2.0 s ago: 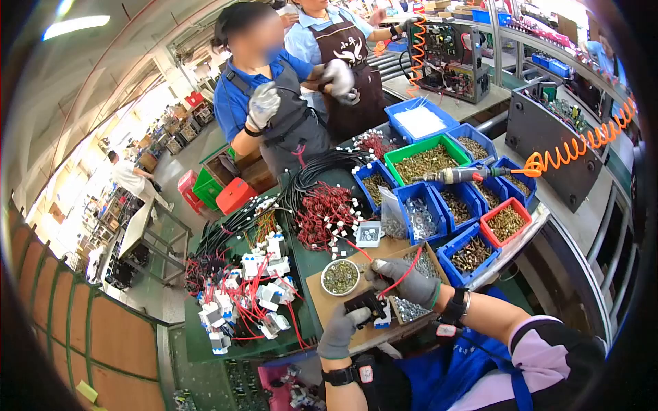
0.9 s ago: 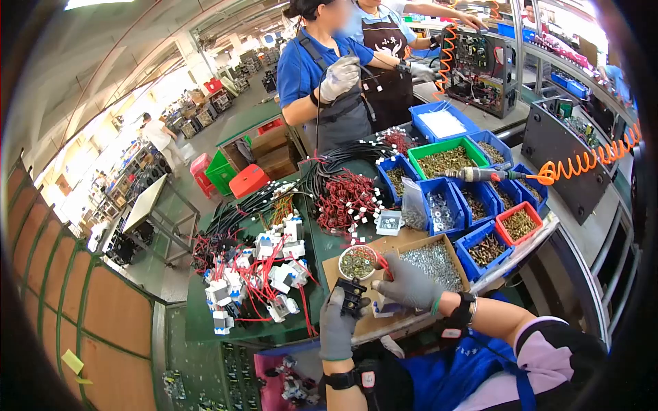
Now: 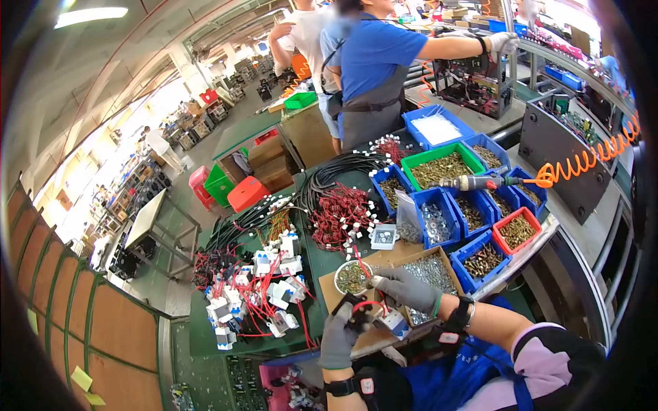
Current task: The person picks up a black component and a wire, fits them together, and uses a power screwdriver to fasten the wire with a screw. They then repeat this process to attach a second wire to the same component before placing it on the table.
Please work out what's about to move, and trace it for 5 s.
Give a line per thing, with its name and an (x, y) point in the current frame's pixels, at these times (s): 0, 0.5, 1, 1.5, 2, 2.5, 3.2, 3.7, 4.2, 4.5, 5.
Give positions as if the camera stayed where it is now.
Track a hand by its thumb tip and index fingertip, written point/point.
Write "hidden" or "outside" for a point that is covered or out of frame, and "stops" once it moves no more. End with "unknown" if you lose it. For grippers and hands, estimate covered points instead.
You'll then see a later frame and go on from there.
black finned terminal component: (352, 311) (342, 270) (341, 269) (334, 273) (334, 273) (333, 269) (346, 264) (380, 262) (353, 274) (357, 283) (347, 294)
white circuit breaker with red wires: (393, 322) (395, 319) (391, 316) (396, 319) (396, 324) (396, 322) (398, 326) (402, 328) (397, 330) (398, 334) (392, 334)
left hand: (349, 307)/(360, 302) (347, 269)/(346, 266) (346, 269)/(343, 264) (339, 271)/(330, 267) (350, 272)/(321, 265) (350, 273)/(320, 258) (358, 274)/(346, 259) (389, 273)/(384, 265) (362, 283)/(356, 279) (365, 296)/(359, 288) (356, 304)/(351, 297)
right hand: (374, 281)/(372, 291) (380, 285)/(386, 297) (380, 266)/(370, 280) (375, 286)/(380, 278) (375, 292)/(378, 285) (370, 286)/(370, 288) (372, 260)/(371, 259) (385, 248)/(381, 252) (444, 214)/(438, 212) (409, 226)/(403, 224) (383, 240)/(379, 239)

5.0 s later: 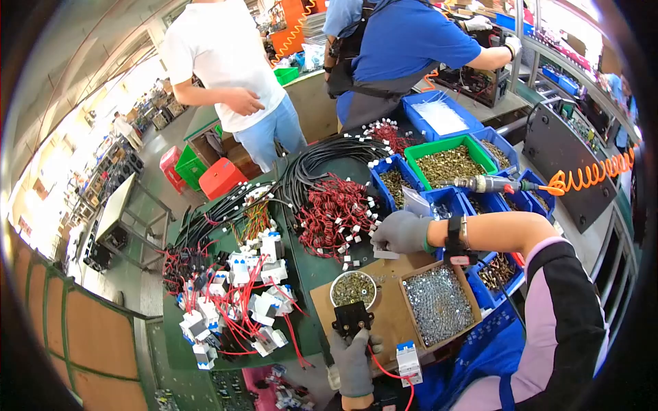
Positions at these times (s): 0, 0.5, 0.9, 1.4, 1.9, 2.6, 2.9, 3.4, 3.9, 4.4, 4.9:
black finned terminal component: (352, 319) (367, 298) (395, 295) (386, 294) (386, 297) (331, 322) (332, 316) (329, 311) (371, 330) (413, 322) (386, 308)
white circuit breaker with red wires: (408, 364) (414, 362) (426, 365) (416, 367) (416, 367) (402, 372) (398, 375) (400, 375) (423, 391) (468, 384) (427, 361)
left hand: (364, 331)/(356, 322) (382, 312)/(371, 299) (411, 309)/(401, 296) (399, 310)/(389, 299) (397, 313)/(390, 301) (344, 334)/(335, 325) (346, 326)/(338, 320) (345, 322)/(336, 314) (386, 342)/(376, 332) (433, 344)/(413, 326) (410, 320)/(392, 302)
right hand: (389, 249)/(384, 247) (402, 252)/(389, 237) (417, 307)/(401, 292) (412, 318)/(396, 307) (415, 316)/(391, 310) (377, 289)/(356, 281) (367, 289)/(350, 284) (364, 285)/(356, 273) (398, 325)/(387, 300) (474, 321)/(485, 277) (409, 311)/(399, 292)

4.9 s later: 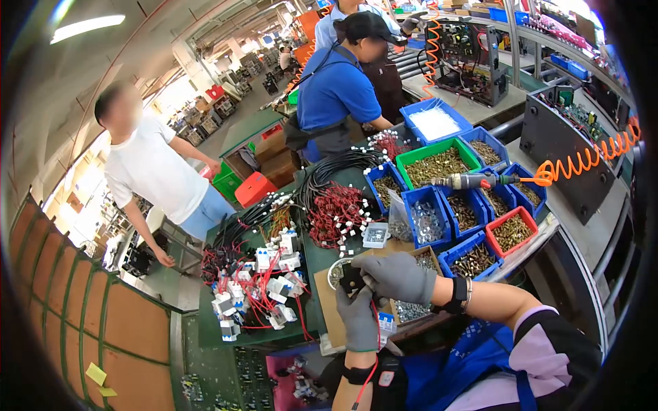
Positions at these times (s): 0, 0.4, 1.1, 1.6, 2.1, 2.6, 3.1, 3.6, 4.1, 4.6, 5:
white circuit breaker with red wires: (385, 327) (371, 320) (367, 324) stops
left hand: (368, 289)/(357, 274) (361, 280)/(340, 262) (357, 285)/(338, 267) (358, 286)/(338, 268) (360, 284)/(339, 265) (363, 284)/(339, 265) (364, 284)/(335, 266) (366, 286)/(339, 268) (369, 284)/(343, 266) (368, 284)/(348, 266) (367, 284)/(350, 267)
right hand: (365, 280)/(355, 263) (365, 277)/(354, 263) (410, 298)/(405, 285) (406, 293)/(399, 290) (381, 271)/(371, 256) (364, 273)/(352, 259) (366, 281)/(354, 264) (366, 283)/(355, 273) (370, 286)/(353, 278) (369, 284)/(356, 275) (371, 283)/(358, 276)

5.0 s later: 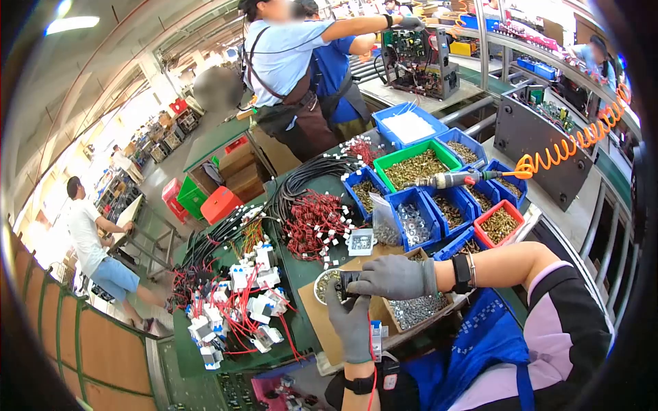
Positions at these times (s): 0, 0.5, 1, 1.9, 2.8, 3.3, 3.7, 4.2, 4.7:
pneumatic screwdriver with orange coiled hose: (456, 179) (456, 179) (454, 180) (523, 189) (432, 246) (427, 251) (418, 245) (413, 241) (413, 238)
right hand: (371, 292)/(356, 286) (389, 274)/(379, 252) (474, 169)/(471, 175) (518, 181)/(525, 150) (395, 261)/(390, 235) (390, 265)/(382, 242) (385, 258)/(380, 248) (381, 256)/(377, 240) (379, 255)/(378, 231)

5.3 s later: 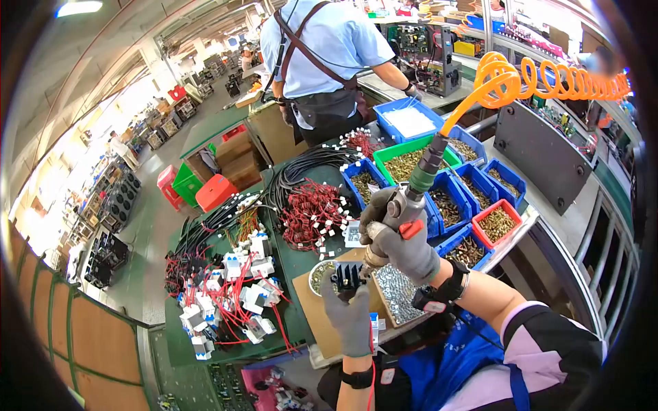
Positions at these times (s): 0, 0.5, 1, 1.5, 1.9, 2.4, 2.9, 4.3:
pneumatic screwdriver with orange coiled hose: (403, 211) (396, 227) (392, 212) (405, 214) (422, 200) (403, 227) (399, 233) (413, 247)
left hand: (361, 287)/(337, 269) (361, 287)/(337, 269) (362, 286)/(337, 269) (358, 285)/(338, 267) (358, 284)/(337, 266) (360, 282)/(335, 267) (359, 287)/(335, 270) (362, 278)/(349, 263)
right hand: (372, 227)/(372, 202) (362, 243)/(360, 219) (366, 232)/(364, 206) (375, 227)/(374, 202) (391, 216)/(391, 190) (372, 241)/(370, 219) (367, 249)/(367, 224) (380, 263)/(373, 227)

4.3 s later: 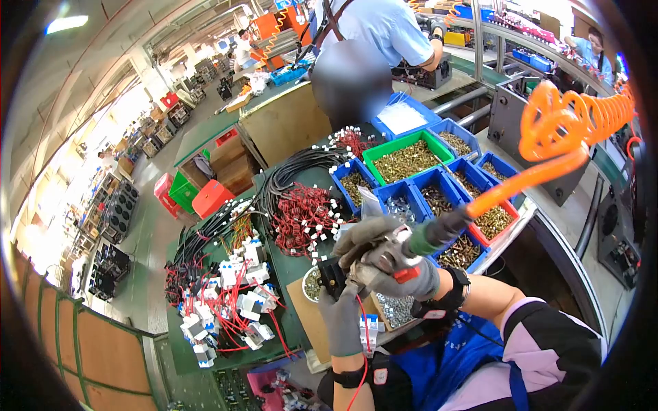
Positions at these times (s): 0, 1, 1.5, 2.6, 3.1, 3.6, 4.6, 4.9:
black finned terminal component: (332, 276) (312, 281) (319, 274) (353, 215) (360, 230) (368, 246) (332, 262) (330, 270)
white circuit breaker with red wires: (369, 332) (363, 336) (363, 336) (362, 319) hidden hidden (363, 336) (363, 337)
pneumatic screwdriver with orange coiled hose: (399, 255) (415, 200) (417, 203) stops
left hand: (352, 285)/(339, 269) (327, 290)/(320, 283) (333, 288)/(325, 276) (342, 330)/(320, 303) unknown
right hand: (362, 277)/(352, 241) (421, 187)/(417, 191) (432, 195)/(417, 204) (363, 227)/(357, 235) unknown

